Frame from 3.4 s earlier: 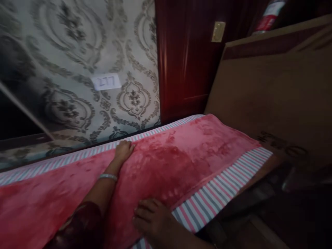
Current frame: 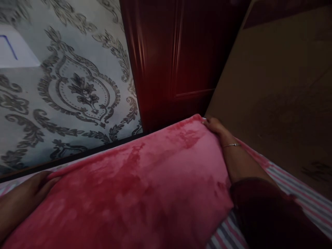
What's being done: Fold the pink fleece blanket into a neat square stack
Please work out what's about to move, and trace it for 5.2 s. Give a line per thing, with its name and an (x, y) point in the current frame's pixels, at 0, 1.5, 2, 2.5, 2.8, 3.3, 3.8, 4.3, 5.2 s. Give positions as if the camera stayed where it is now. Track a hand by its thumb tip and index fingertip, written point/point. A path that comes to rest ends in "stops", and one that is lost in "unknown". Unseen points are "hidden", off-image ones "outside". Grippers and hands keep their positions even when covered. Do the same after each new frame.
pink fleece blanket: (114, 201) (119, 189) (155, 181) (168, 180) (167, 177) (172, 177) (173, 177) (145, 171) (118, 188)
right hand: (202, 121)/(203, 123) (231, 135)/(230, 140) (231, 135)/(230, 140) (231, 134)/(233, 142) (231, 135)/(232, 142) (230, 138)/(232, 142) (231, 136)/(233, 141) (231, 137)/(234, 141) (210, 139)/(208, 131)

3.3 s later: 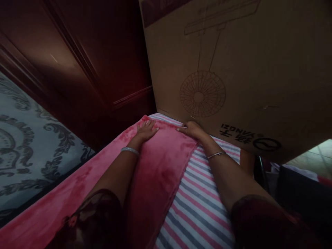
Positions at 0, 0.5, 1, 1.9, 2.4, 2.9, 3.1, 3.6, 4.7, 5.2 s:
pink fleece blanket: (137, 190) (138, 189) (96, 204) (67, 244) (88, 247) (102, 221) (105, 216) (101, 230) stops
left hand: (157, 128)/(154, 121) (150, 125)/(145, 121) (170, 170)/(166, 150) (151, 158)/(140, 145) (107, 173)/(97, 163) stops
right hand: (176, 130)/(181, 132) (177, 128)/(181, 130) (177, 129)/(182, 130) (162, 137)/(160, 129) (162, 137)/(160, 130) (155, 122)/(160, 125) (152, 121)/(158, 124) (155, 123)/(159, 126) (156, 126)/(157, 122) (166, 128)/(169, 129)

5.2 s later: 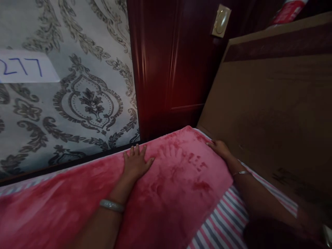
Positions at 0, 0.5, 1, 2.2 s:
pink fleece blanket: (132, 201) (133, 195) (131, 198) (95, 211)
left hand: (152, 157)/(144, 146) (152, 156)/(144, 145) (174, 173)/(171, 154) (141, 199)/(141, 176)
right hand: (206, 143)/(207, 145) (215, 148)/(220, 154) (217, 147)/(220, 152) unknown

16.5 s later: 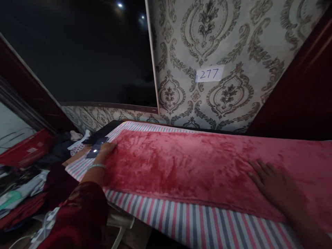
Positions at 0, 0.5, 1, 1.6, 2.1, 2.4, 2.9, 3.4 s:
pink fleece blanket: hidden (217, 169) (249, 173) (249, 173) (247, 172) (248, 174) (246, 172) (243, 174)

